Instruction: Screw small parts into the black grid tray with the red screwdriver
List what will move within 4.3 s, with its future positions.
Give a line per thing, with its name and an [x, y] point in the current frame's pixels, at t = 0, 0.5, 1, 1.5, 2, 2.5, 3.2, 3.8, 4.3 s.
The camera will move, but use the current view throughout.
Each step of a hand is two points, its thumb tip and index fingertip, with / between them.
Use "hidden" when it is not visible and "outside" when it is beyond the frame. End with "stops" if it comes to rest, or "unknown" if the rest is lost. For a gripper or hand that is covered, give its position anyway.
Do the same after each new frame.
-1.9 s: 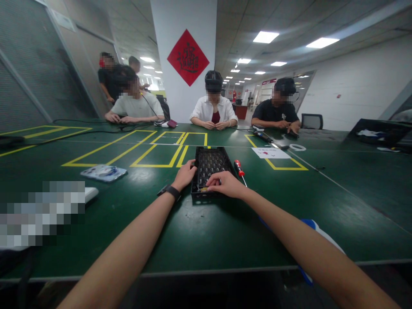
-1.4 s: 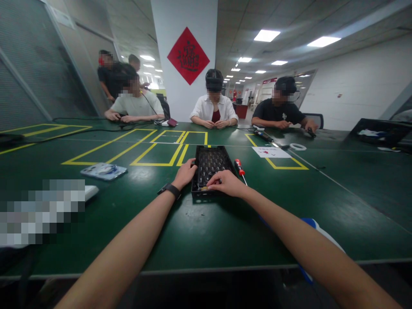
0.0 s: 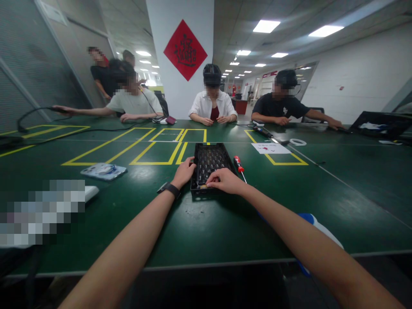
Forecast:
right hand: [208, 186]/[207, 185] [208, 186]/[207, 185] [208, 186]/[208, 186] [213, 166]/[215, 168] [211, 172]/[211, 170] [206, 182]/[206, 183] stops

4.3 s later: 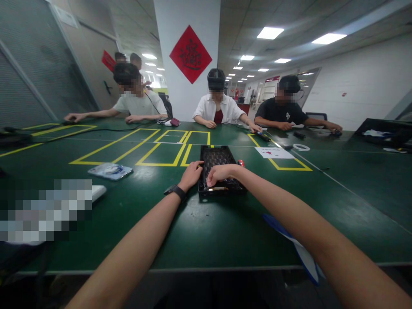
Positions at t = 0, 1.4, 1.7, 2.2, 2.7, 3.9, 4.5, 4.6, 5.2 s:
red and black screwdriver: [243, 165] [243, 165] [243, 165] [243, 169] [222, 156] [230, 160] stops
right hand: [211, 186]/[209, 187] [210, 187]/[209, 188] [209, 186]/[208, 187] [240, 170]/[244, 170] [225, 149]/[221, 151] [228, 160]/[221, 158] stops

